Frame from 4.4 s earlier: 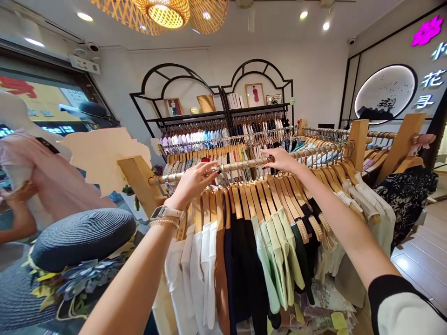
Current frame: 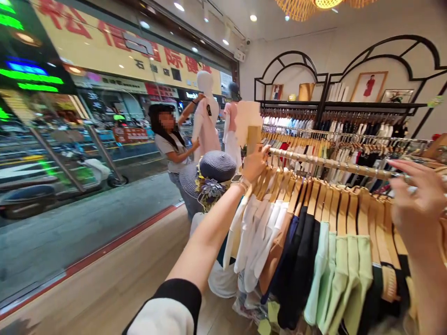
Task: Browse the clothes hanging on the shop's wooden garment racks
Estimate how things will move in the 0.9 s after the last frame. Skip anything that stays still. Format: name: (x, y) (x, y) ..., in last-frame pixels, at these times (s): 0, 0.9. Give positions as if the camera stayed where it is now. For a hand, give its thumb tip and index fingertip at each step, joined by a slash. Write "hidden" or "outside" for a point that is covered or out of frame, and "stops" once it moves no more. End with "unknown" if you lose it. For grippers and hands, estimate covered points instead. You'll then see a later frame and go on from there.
right hand: (390, 179)/(385, 164) (363, 175)/(360, 167)

